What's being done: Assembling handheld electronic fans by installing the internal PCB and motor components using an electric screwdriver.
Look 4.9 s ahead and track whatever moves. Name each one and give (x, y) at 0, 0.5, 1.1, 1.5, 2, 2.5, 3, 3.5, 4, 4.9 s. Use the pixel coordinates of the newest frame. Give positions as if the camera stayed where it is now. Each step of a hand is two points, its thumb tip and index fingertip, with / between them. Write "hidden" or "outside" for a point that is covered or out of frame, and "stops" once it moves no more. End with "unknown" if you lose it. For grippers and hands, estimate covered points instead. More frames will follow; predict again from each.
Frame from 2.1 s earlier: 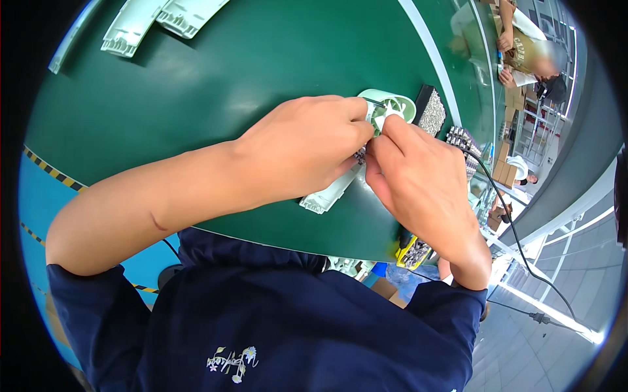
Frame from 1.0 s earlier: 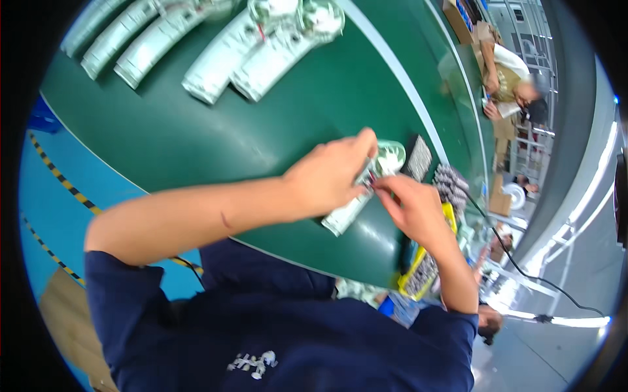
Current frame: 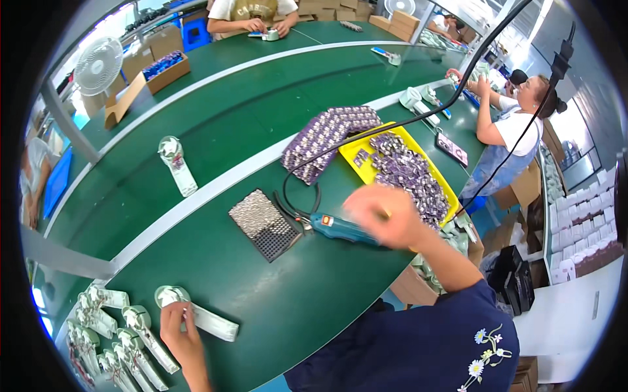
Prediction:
mint green handheld fan housing: (194, 312) (242, 308) (256, 301) (262, 299) (269, 300) (270, 301) (271, 301) (271, 299) (272, 300) (266, 305)
small purple circuit board: hidden hidden (328, 258) (273, 304) (267, 299) (259, 305) (260, 307) (261, 306) (264, 308) (259, 304)
teal electric screwdriver: (343, 229) (343, 229) (343, 229) (343, 229) (343, 229) (343, 229) (343, 229) (343, 229) (343, 229) (375, 207)
left hand: (185, 309)/(185, 306) (232, 307)/(232, 301) (240, 304)/(241, 300) (238, 304)/(238, 302) (244, 305)/(245, 304) (243, 304)/(242, 303) (245, 306)/(242, 305) (246, 306)/(242, 304) (253, 309)/(248, 306) (258, 313)/(250, 310)
right hand: (353, 211)/(349, 207) (369, 159)/(363, 147) (338, 252)/(317, 246) (272, 304)/(257, 291) (271, 298)/(257, 290) (271, 305)/(250, 295) (273, 306)/(254, 299) (274, 300)/(256, 296) (277, 302)/(256, 296) (372, 225)/(373, 207)

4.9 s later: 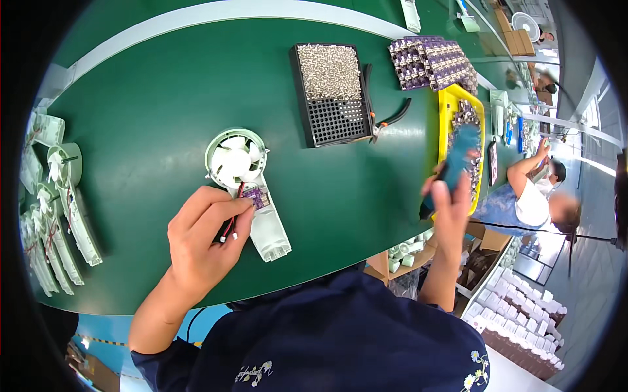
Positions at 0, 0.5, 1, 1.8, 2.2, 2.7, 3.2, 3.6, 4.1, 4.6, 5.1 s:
mint green handheld fan housing: (250, 192) (248, 190) (249, 191) (256, 190) (259, 188) (253, 190) (261, 183) (262, 190) stops
small purple circuit board: (256, 197) (253, 195) (254, 196) (261, 194) (265, 193) (258, 193) (265, 186) (264, 197) stops
teal electric screwdriver: (453, 167) (488, 124) (486, 118) (399, 289) (361, 329) (463, 163) (401, 176) stops
left hand: (245, 208)/(241, 202) (241, 206)/(238, 202) (242, 207)/(240, 203) (254, 206)/(249, 203) (259, 208)/(253, 203) (247, 201)/(242, 199) (244, 188)/(246, 173) (247, 197)/(250, 181) (252, 193)/(250, 182) (254, 201)/(250, 196) (260, 204)/(256, 192)
right hand: (437, 180)/(442, 162) (520, 168)/(494, 74) (510, 159)/(480, 64) (422, 369)/(490, 269) (374, 377)/(366, 331) (442, 174)/(441, 148) (278, 203)/(265, 179) (262, 189)/(254, 176) (278, 183)/(271, 172) (275, 200)/(271, 192) (293, 183)/(284, 179)

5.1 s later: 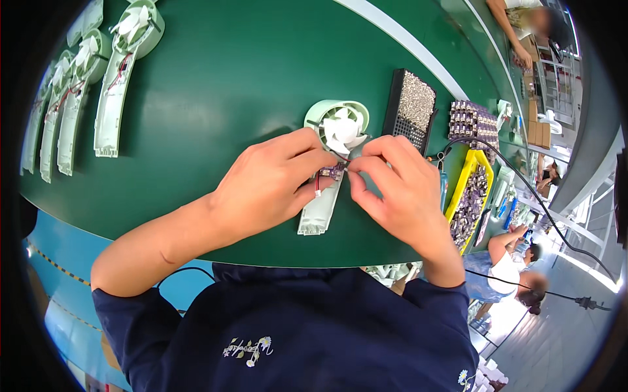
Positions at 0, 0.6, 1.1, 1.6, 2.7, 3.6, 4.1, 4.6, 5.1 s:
mint green handheld fan housing: (330, 167) (326, 166) (329, 169) (324, 167) (324, 164) (320, 168) (332, 171) (388, 97) outside
left hand: (322, 178)/(330, 165) (330, 179)/(337, 162) (315, 182)/(323, 166) (324, 173)/(334, 151) (323, 175)/(323, 168) (329, 175)/(332, 148) (316, 177)/(323, 147) (301, 109)/(298, 95) (305, 120)/(301, 113)
right hand: (357, 172)/(360, 165) (363, 179)/(360, 170) (353, 194)/(346, 173) (340, 187)/(329, 181) (352, 171)/(351, 163) (362, 184)/(352, 167) (336, 182)/(334, 169) (388, 106)/(384, 92) outside

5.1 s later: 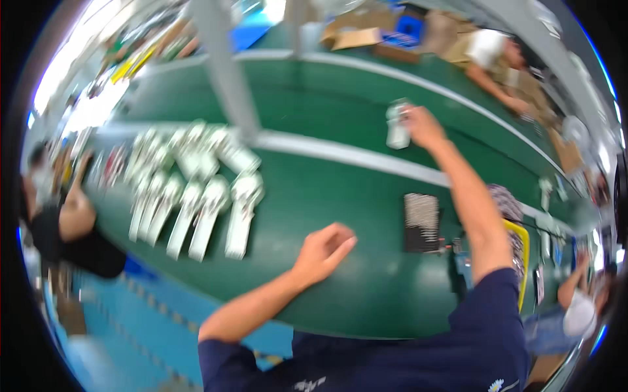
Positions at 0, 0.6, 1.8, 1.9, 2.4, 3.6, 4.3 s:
mint green handheld fan housing: (398, 123) (464, 166) stops
mint green handheld fan housing: (242, 213) (237, 211) (357, 250) (356, 249) (357, 249) (355, 248) (351, 248)
small purple circuit board: hidden hidden hidden hidden (368, 255) (357, 252) (352, 252)
teal electric screwdriver: (462, 267) (462, 267) (462, 267) (462, 267) (462, 267) hidden (501, 232)
left hand: (351, 241)/(350, 238) (238, 214)/(230, 200) (346, 251)/(348, 246) (346, 252)/(349, 246) (343, 251)/(347, 245) (349, 259)/(353, 250) (343, 256)/(344, 250)
right hand: (403, 121)/(399, 117) (541, 240)/(541, 231) (509, 252)/(511, 245) (513, 257)/(515, 247) (374, 264)/(371, 247) (431, 258)/(440, 245) (516, 266)/(516, 210)

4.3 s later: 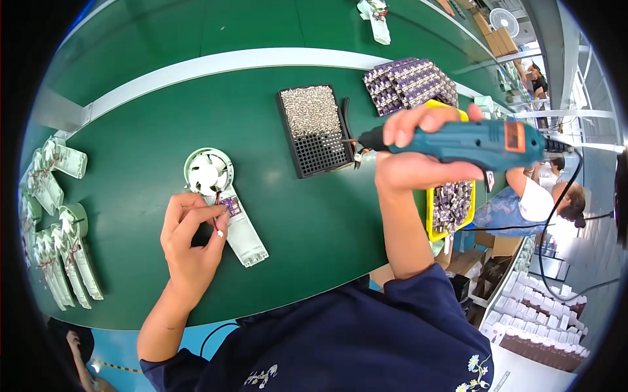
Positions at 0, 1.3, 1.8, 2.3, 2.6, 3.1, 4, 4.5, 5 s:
mint green handheld fan housing: (226, 204) (233, 201) (233, 202) (236, 200) (234, 198) (234, 202) (244, 203) stops
small purple circuit board: (231, 207) (238, 203) (239, 204) (242, 202) (239, 200) (240, 204) (250, 204) (247, 206) (244, 207)
teal electric screwdriver: (461, 143) (427, 209) (297, 268) (260, 305) (402, 144) (374, 189) stops
left hand: (222, 217)/(218, 211) (230, 215)/(226, 207) (232, 216)/(229, 208) (234, 217)/(230, 208) (231, 212)/(229, 207) (235, 213)/(230, 202) (233, 213)/(231, 203) (235, 215)/(232, 200) (230, 213)/(224, 195)
right hand: (489, 196)/(476, 105) (492, 284)/(501, 133) (392, 337)/(302, 213) (346, 368)/(213, 278) (496, 185)/(421, 74) (357, 203)/(361, 181) (263, 221)/(248, 213) (250, 220)/(236, 214) (257, 191)/(250, 175)

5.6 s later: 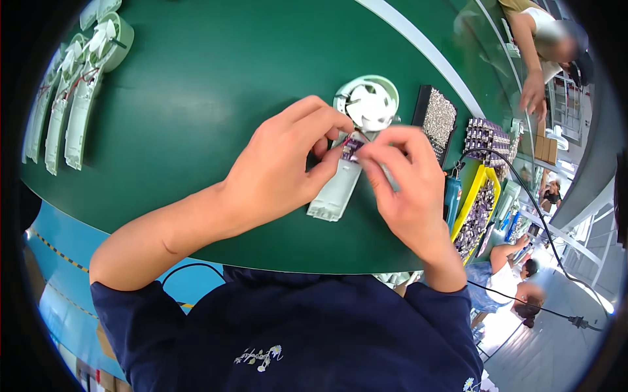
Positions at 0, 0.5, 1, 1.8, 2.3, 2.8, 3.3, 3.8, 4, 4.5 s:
mint green handheld fan housing: (351, 147) (352, 147) (347, 144) (343, 146) (350, 148) (356, 145) (360, 143) (364, 140) (370, 141) (359, 128)
small purple circuit board: (352, 149) (355, 149) (351, 148) (343, 146) (346, 149) (352, 144) (358, 144) (364, 144) (369, 141) (359, 130)
left hand: (329, 152)/(348, 129) (337, 149)/(350, 131) (330, 159)/(341, 137) (316, 99)/(327, 73) (333, 151)/(347, 132) (333, 152)/(351, 126) (335, 149)/(353, 114) (343, 148)/(355, 116) (351, 149)/(361, 119) (350, 139)/(353, 99)
right hand: (370, 161)/(370, 148) (370, 150)/(370, 141) (361, 159)/(363, 149) (348, 146)/(349, 116) (367, 133)/(366, 119) (386, 159)/(384, 150) (380, 157)/(382, 152) (387, 158)/(388, 151) (391, 158)/(393, 156) (385, 145)/(377, 124)

